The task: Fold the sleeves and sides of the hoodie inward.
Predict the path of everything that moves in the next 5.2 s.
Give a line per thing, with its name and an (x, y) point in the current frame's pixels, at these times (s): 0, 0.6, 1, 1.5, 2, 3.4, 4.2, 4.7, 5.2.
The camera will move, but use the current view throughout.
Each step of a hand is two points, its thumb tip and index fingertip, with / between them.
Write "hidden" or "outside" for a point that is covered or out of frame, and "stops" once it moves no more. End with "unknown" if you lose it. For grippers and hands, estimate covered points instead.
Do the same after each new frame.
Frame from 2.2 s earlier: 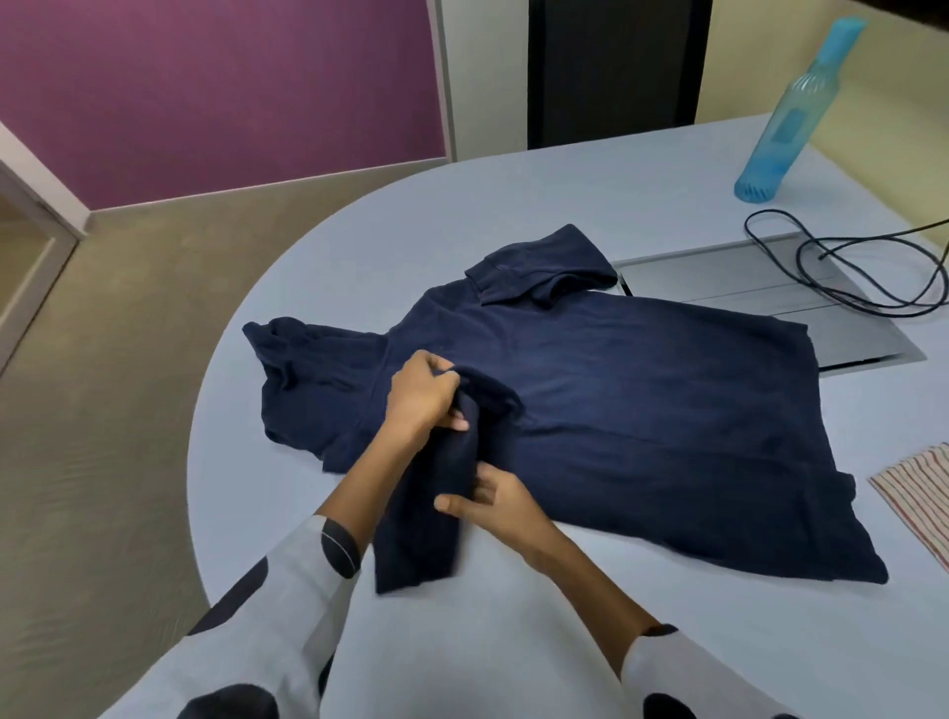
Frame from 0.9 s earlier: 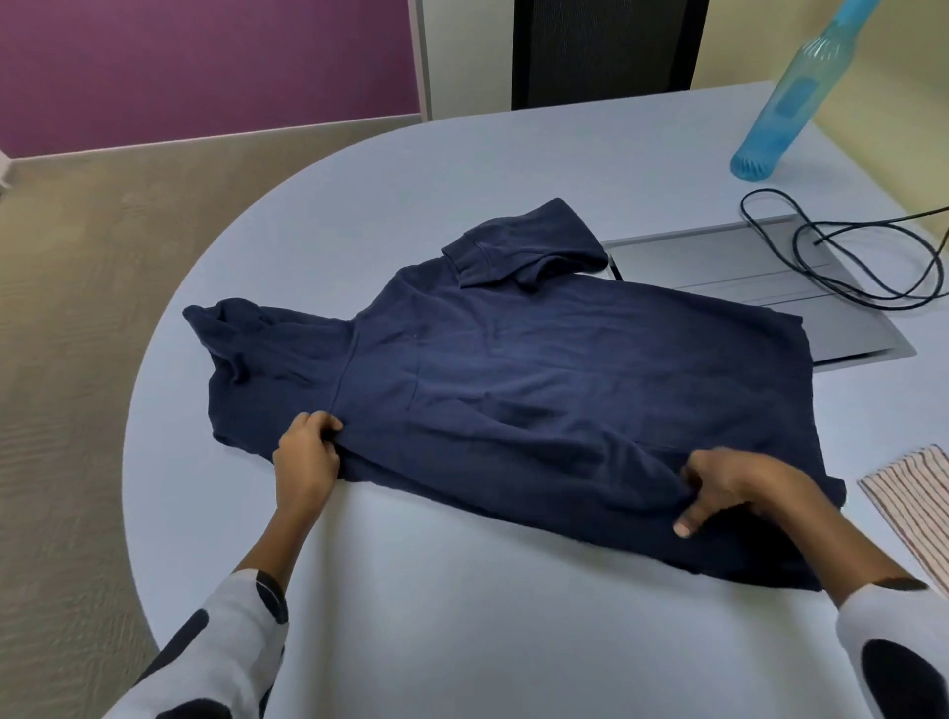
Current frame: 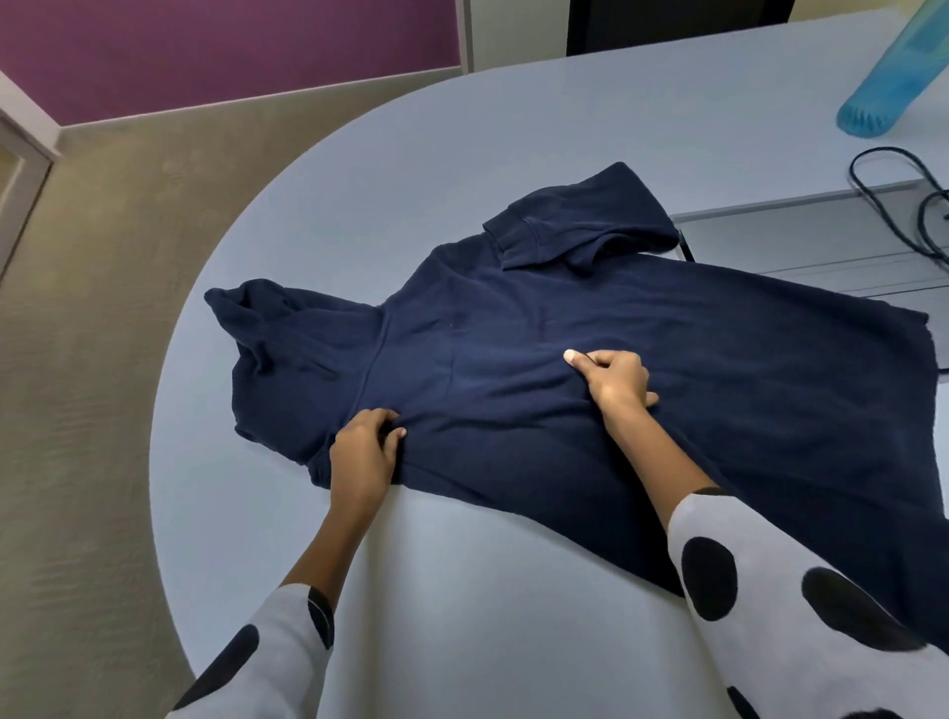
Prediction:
navy blue hoodie: (586, 400) (586, 411) (568, 409) (579, 419) (619, 427) (585, 396) (589, 396) (588, 413) (599, 525)
left hand: (394, 426)/(392, 419) (462, 468)/(443, 428) (453, 484)/(442, 431) (527, 491)/(533, 416) (618, 466)/(625, 411) (503, 428)/(505, 390) (579, 478)/(572, 407) (569, 502)/(538, 421) (582, 653)/(541, 554)
right hand: (569, 347)/(576, 369) (594, 369)/(602, 352) (767, 556)/(801, 539) (842, 614)/(884, 567) outside outside (668, 501)/(700, 457) (802, 543)/(848, 505) (849, 669)/(892, 622)

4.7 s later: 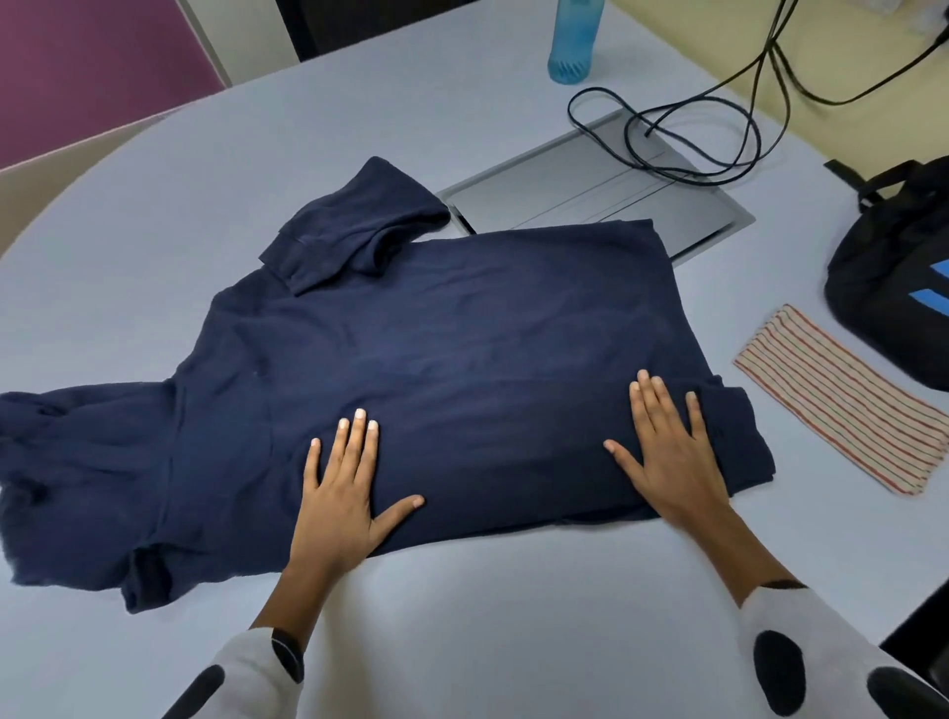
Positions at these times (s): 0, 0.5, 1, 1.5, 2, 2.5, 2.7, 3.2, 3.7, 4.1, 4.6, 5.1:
navy blue hoodie: (408, 400) (446, 495) (452, 502) (442, 500) (449, 478) (480, 458) (470, 470) (428, 526) (419, 536) (423, 534) (428, 545) (428, 545)
left hand: (417, 489)/(370, 426) (467, 620)/(411, 549) (354, 522)/(299, 485) (318, 514)/(238, 520) (383, 433)/(399, 387) (312, 335)/(322, 316) (267, 332)/(282, 331) (286, 525)/(296, 528) (314, 571)/(327, 561) (467, 496)/(452, 468) (479, 503)/(438, 461) (446, 530)/(433, 496)
right hand: (612, 435)/(639, 389) (668, 520)/(692, 466) (485, 475)/(488, 421) (506, 432)/(526, 378) (553, 359)/(568, 314) (632, 314)/(609, 279) (665, 323)/(648, 307) (739, 426)/(715, 415) (726, 468)/(716, 466) (537, 448)/(545, 394) (611, 423)/(647, 371) (509, 406)/(520, 373)

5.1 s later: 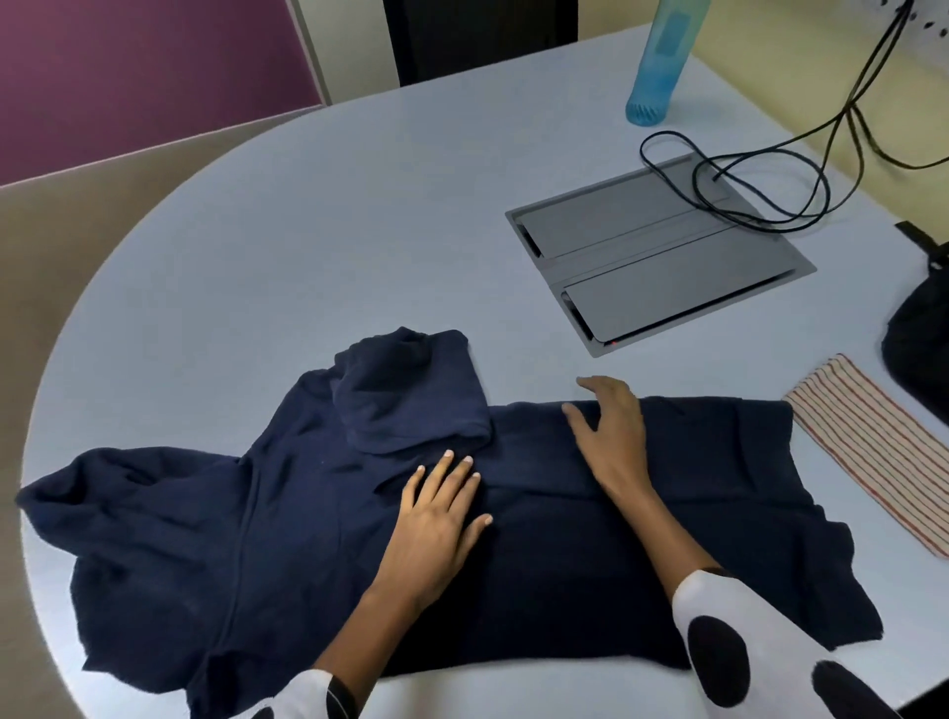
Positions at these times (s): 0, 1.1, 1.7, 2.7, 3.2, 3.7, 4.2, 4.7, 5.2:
navy blue hoodie: (452, 534) (451, 531) (454, 574) (497, 545) (501, 530) (513, 542) (503, 544) (478, 518) (476, 501)
left hand: (482, 510)/(471, 480) (429, 415)/(418, 370) (811, 499)/(818, 374) (551, 459)/(515, 432) (618, 479)/(610, 455) (762, 385)/(739, 375) (702, 465)/(640, 465) (554, 386)/(538, 400) (525, 362)/(514, 382)
right hand: (554, 407)/(567, 380) (484, 518)/(486, 517) (648, 431)/(692, 356) (889, 454)/(817, 395) (778, 470)/(764, 435) (836, 440)/(787, 412) (783, 446)/(819, 483) (795, 430)/(785, 436) (761, 412)/(769, 428)

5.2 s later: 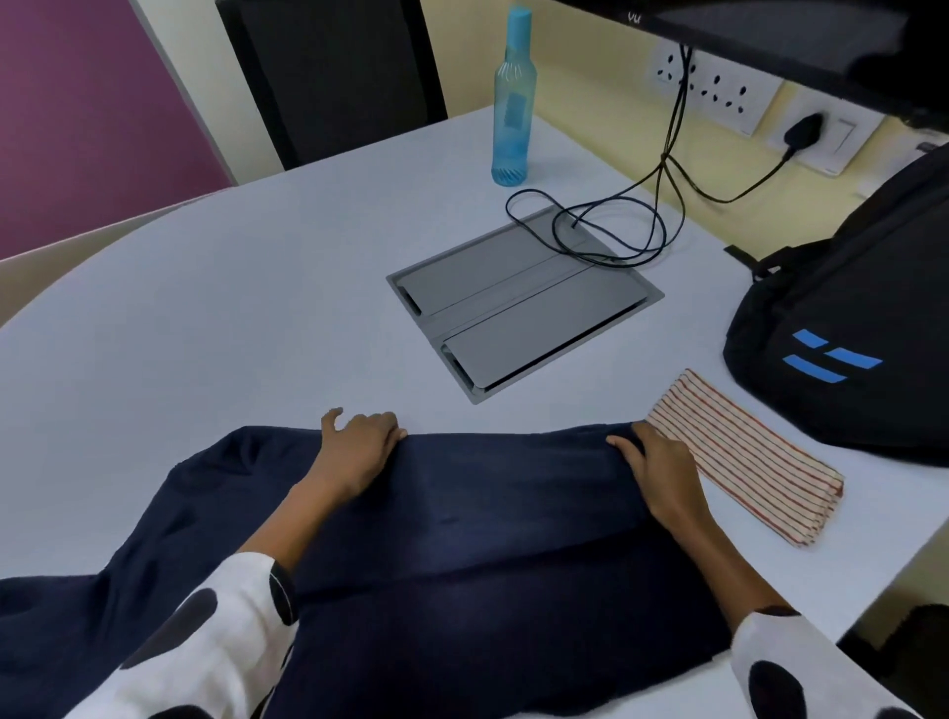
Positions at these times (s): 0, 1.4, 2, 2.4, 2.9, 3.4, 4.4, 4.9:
navy blue hoodie: (378, 571) (345, 604) (301, 613) (287, 618) (278, 632) (292, 632) (295, 648) (313, 635)
left hand: (395, 422)/(387, 443) (152, 466)/(176, 451) (207, 446)/(214, 454) (113, 509)/(131, 519) (83, 545)/(108, 548) (121, 577)/(146, 556) (113, 553)/(114, 584) (142, 585)/(132, 612)
right hand: (615, 436)/(627, 449) (317, 605)/(304, 542) (354, 563)/(327, 563) (361, 600)/(336, 611) (331, 636)/(308, 648) (380, 515)/(366, 494) (547, 603)/(557, 612) (481, 547)/(484, 561)

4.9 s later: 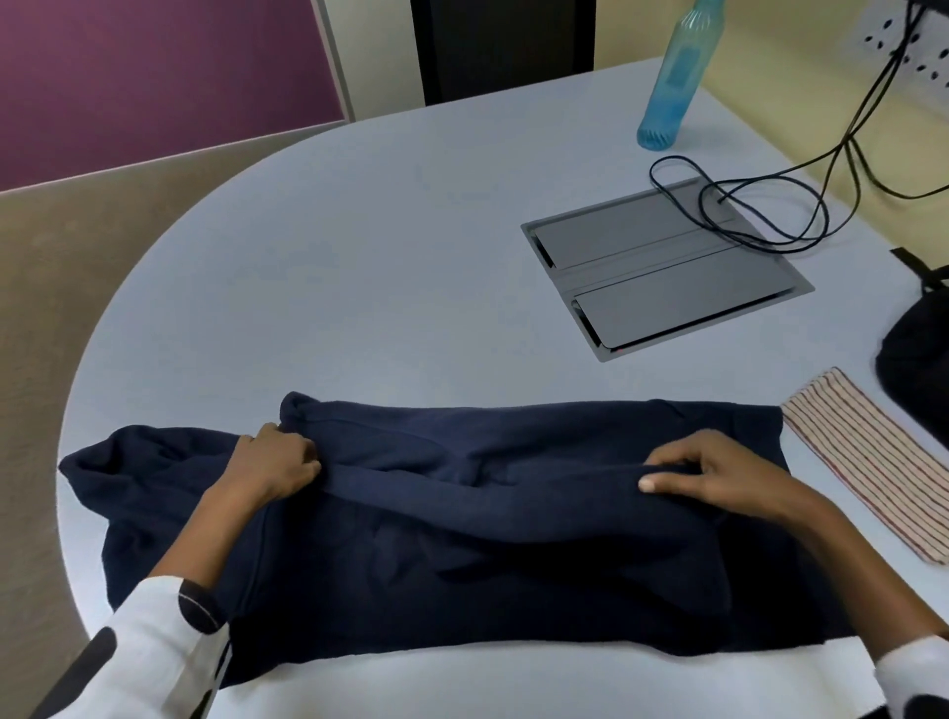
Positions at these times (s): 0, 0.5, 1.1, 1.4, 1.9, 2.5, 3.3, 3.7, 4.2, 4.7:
left hand: (311, 455)/(303, 475) (340, 404)/(325, 423) (324, 402)/(328, 421) (329, 389)/(311, 435) (318, 416)/(294, 458) (435, 510)/(413, 446) (404, 437)/(394, 428) (521, 544)/(464, 450) (507, 569)/(455, 456) (573, 550)/(526, 480)
right hand: (639, 484)/(643, 497) (748, 485)/(763, 481) (643, 413)/(659, 411) (441, 594)/(439, 563) (498, 614)/(465, 611) (491, 494)/(500, 445) (574, 423)/(587, 393) (500, 488)/(518, 433) (648, 446)/(689, 402) (790, 536)/(787, 505)

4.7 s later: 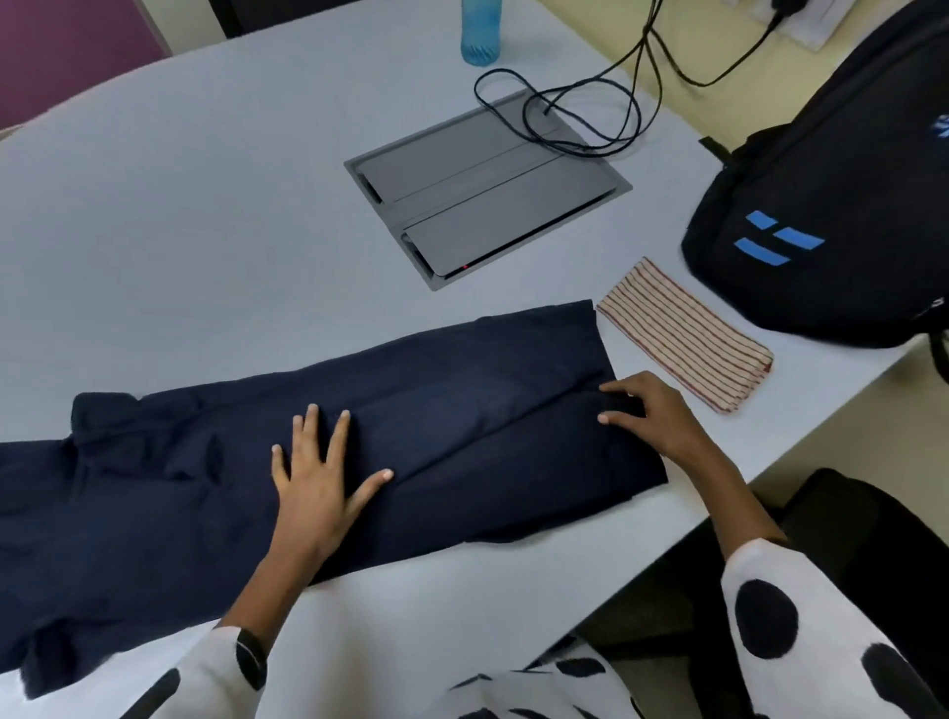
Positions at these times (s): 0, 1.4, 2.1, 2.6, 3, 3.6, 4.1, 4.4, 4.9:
navy blue hoodie: (311, 474) (314, 478) (322, 475) (322, 475) (322, 475) (296, 480) (284, 486) (310, 486) (310, 486)
left hand: (396, 474)/(353, 420) (386, 489)/(363, 444) (384, 524)/(336, 464) (284, 530)/(270, 505) (141, 498)/(142, 456) (92, 444)/(107, 442) (86, 465)/(106, 445) (153, 521)/(139, 467) (69, 579)/(70, 526)
right hand: (601, 417)/(601, 390) (593, 372)/(605, 339) (492, 413)/(517, 366) (395, 422)/(442, 383) (213, 524)/(237, 449) (222, 494)/(190, 440) (184, 501)/(176, 460) (158, 521)/(175, 454) (169, 579)/(177, 504)

